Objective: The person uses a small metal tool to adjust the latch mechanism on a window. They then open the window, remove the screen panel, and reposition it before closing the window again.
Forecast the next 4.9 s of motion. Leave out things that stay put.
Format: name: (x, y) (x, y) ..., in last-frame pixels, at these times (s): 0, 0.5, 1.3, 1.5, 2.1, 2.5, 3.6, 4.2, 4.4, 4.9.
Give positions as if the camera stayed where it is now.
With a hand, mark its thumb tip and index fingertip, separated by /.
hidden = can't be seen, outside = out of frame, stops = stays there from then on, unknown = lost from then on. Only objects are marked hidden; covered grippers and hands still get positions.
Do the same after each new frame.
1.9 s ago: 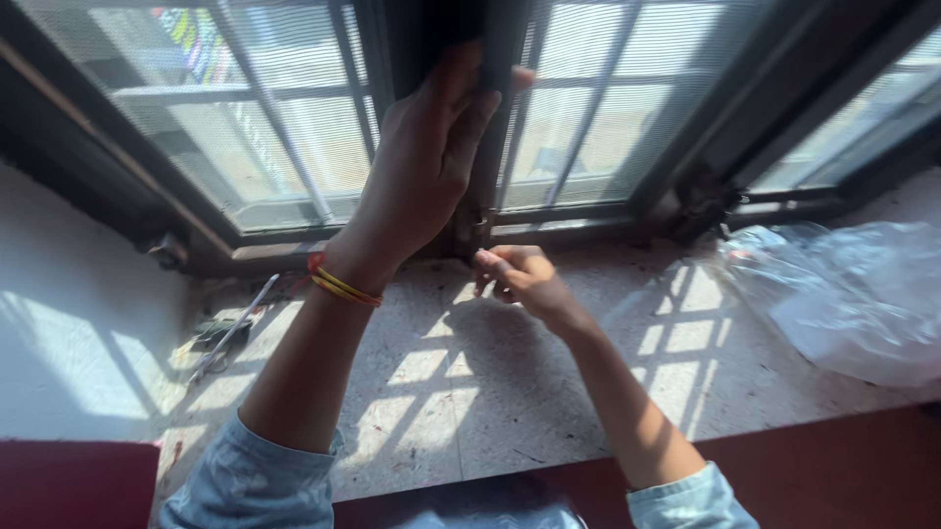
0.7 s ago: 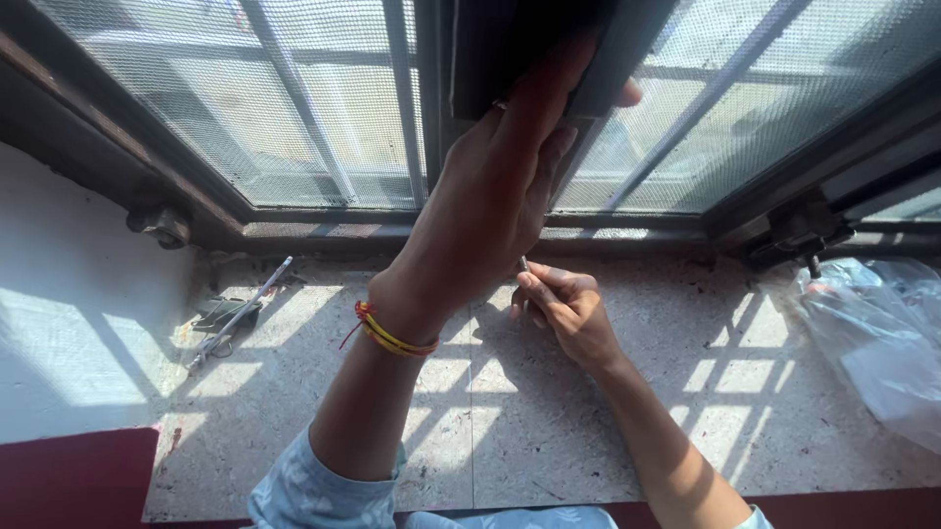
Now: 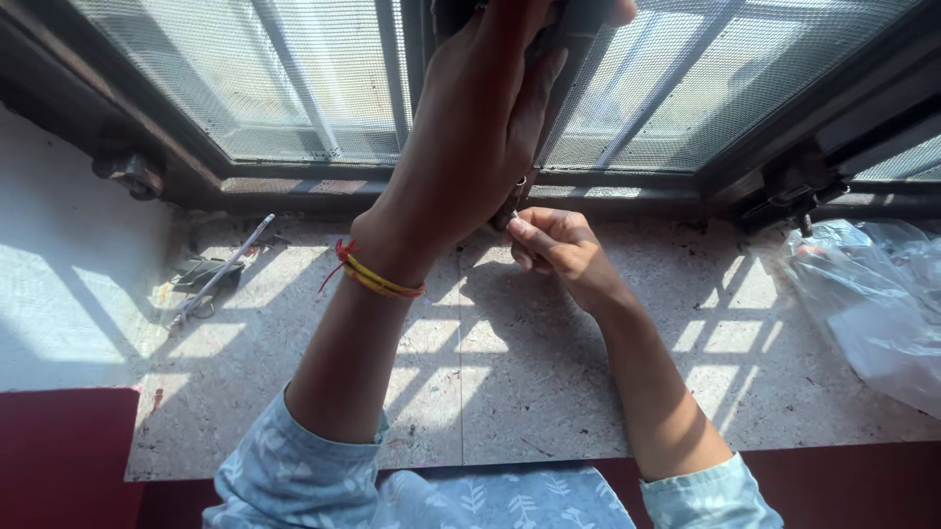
left hand: (552, 56)/outside (560, 73)/outside (545, 66)/outside (539, 64)/outside (528, 69)/outside (526, 75)/outside (531, 84)/(537, 7) (524, 92)/(538, 15) stops

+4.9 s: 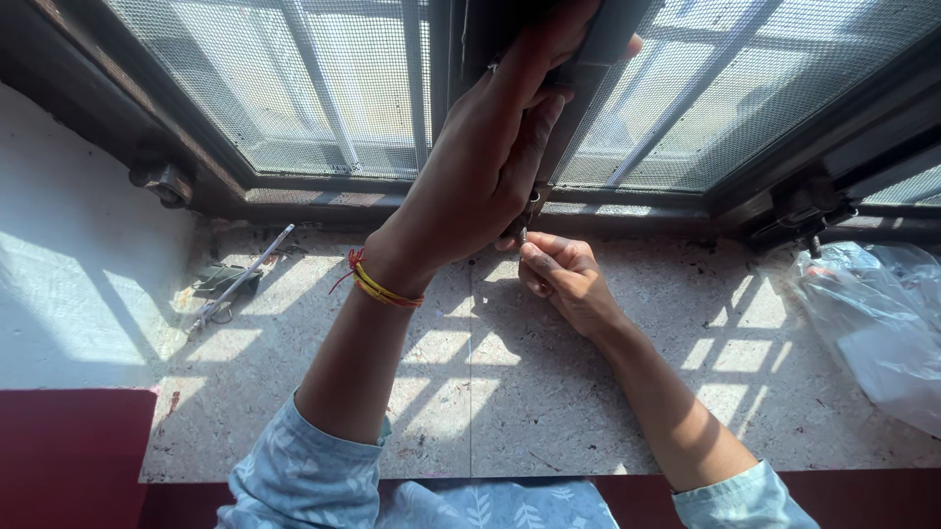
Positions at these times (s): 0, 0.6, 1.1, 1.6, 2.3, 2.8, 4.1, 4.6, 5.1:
dark-framed mesh window panel with latch: (706, 88) (705, 91) (706, 87) (704, 89) (721, 62) (715, 76) (710, 81) stops
left hand: (541, 114)/(558, 45) (541, 112)/(549, 46) (536, 111)/(551, 40) (557, 108)/(553, 19) (552, 101)/(560, 12) (554, 100)/(562, 12) (557, 107)/(552, 41) stops
right hand: (527, 247)/(502, 250) (532, 240)/(522, 255) (523, 246)/(498, 243) (524, 238)/(511, 252) (526, 243)/(496, 229) (534, 237)/(527, 253) (524, 242)/(507, 256) (531, 241)/(518, 255) (525, 239)/(510, 254)

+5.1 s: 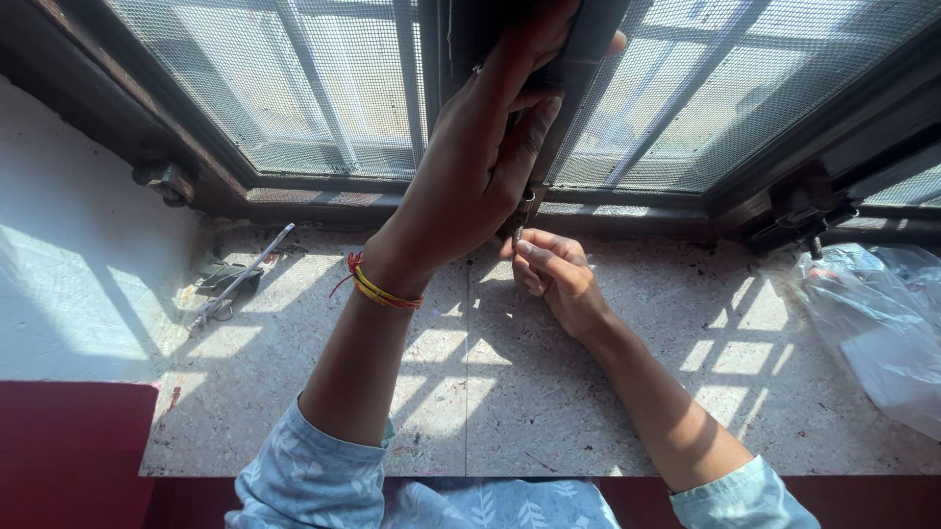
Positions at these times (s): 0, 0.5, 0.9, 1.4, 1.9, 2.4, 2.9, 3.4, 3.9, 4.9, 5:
dark-framed mesh window panel with latch: (701, 88) (695, 93) (699, 94) (698, 100) (662, 144) (665, 153) (664, 150) (660, 149) stops
left hand: (549, 112)/(542, 43) (554, 109)/(553, 34) (554, 104)/(548, 26) (552, 111)/(544, 43) (552, 113)/(549, 102) (532, 115)/(535, 116) (533, 118)/(538, 114) (536, 126)/(539, 121) (549, 122)/(542, 116) stops
right hand: (522, 243)/(507, 257) (518, 246)/(497, 258) (519, 237)/(505, 256) (527, 236)/(523, 255) (534, 236)/(527, 249) (536, 238)/(532, 256) (528, 243)/(512, 257) (538, 240)/(525, 254) (530, 239)/(510, 253) (532, 237)/(518, 252) (541, 234)/(528, 248)

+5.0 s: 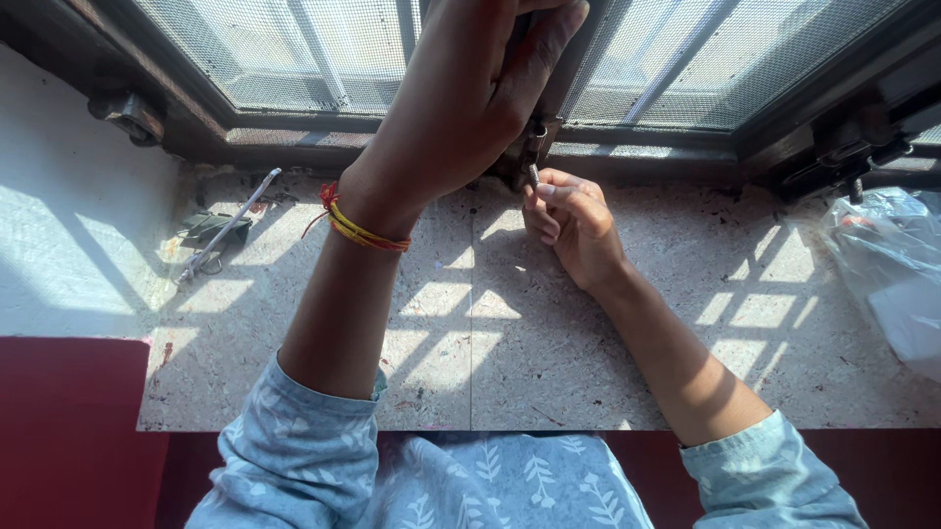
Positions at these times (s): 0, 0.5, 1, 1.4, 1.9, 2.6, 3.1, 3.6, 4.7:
right hand: (547, 185)/(532, 201) (536, 189)/(510, 202) (541, 182)/(518, 203) (535, 187)/(512, 199) (533, 185)/(506, 194) (537, 185)/(510, 193) (550, 181)/(531, 197) (533, 187)/(507, 203) (544, 180)/(528, 203)

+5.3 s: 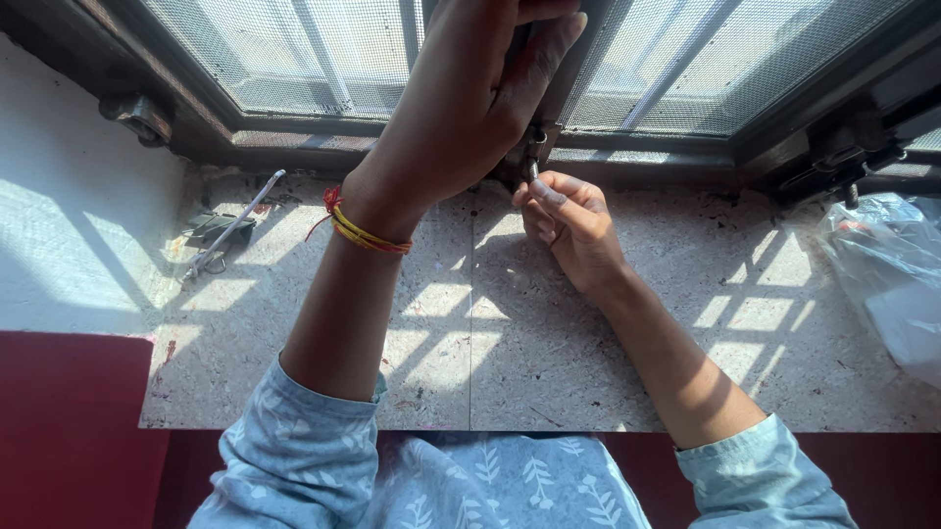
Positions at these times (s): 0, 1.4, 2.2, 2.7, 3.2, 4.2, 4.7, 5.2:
small metal latch bolt: (534, 166) (545, 154) (542, 154) (545, 148) (541, 156) (539, 160) (558, 148) (564, 145)
dark-framed mesh window panel with latch: (701, 63) (707, 61) (707, 60) (710, 63) (714, 65) (752, 31) outside outside
left hand: (567, 45)/(559, 23) (579, 40)/(565, 19) (573, 43)/(562, 15) (574, 41)/(567, 20) (580, 42)/(566, 27) (590, 4)/outside outside outside
right hand: (539, 183)/(521, 205) (561, 169)/(553, 178) (562, 162)/(569, 146) (559, 156)/(568, 143) (554, 158)/(564, 146) (566, 163)/(569, 150) (577, 158)/(577, 147) (564, 156)/(564, 143)

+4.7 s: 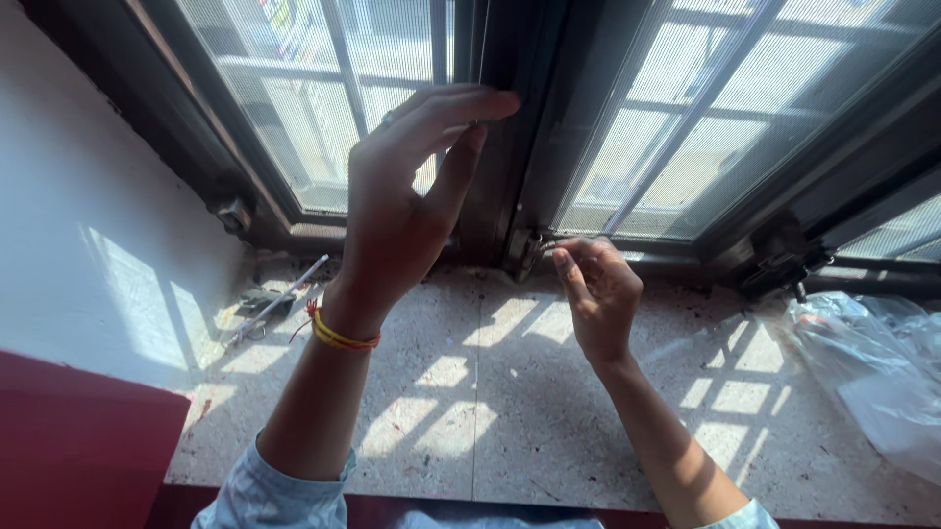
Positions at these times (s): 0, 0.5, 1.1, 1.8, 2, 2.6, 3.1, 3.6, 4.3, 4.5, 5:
dark-framed mesh window panel with latch: (698, 115) (698, 115) (698, 115) (698, 115) (698, 115) (723, 119) (715, 140) (744, 120) (747, 114) (744, 116) (740, 100)
dark-framed mesh window panel: (331, 103) (331, 103) (326, 79) (324, 73) (330, 79) (319, 94) (327, 114) (311, 97) (316, 94) (316, 97) (320, 87)
left hand: (476, 132)/(501, 102) (487, 108)/(495, 84) (509, 99)/(523, 65) (510, 101)/(522, 77) (512, 98)/(530, 93) (508, 83)/(520, 95) (503, 93)/(511, 93) (501, 80)/(513, 86) (506, 81)/(518, 91) (508, 80)/(523, 90) (511, 85)/(525, 96)
right hand: (560, 254)/(559, 246) (549, 252)/(549, 242) (547, 261)/(550, 250) (567, 245)/(571, 240) (611, 208)/(610, 204) (634, 95)/(591, 83) (606, 98)/(568, 98) (606, 85)/(572, 78) (603, 85)/(572, 82) (605, 83)/(577, 81) (612, 89)/(582, 89)

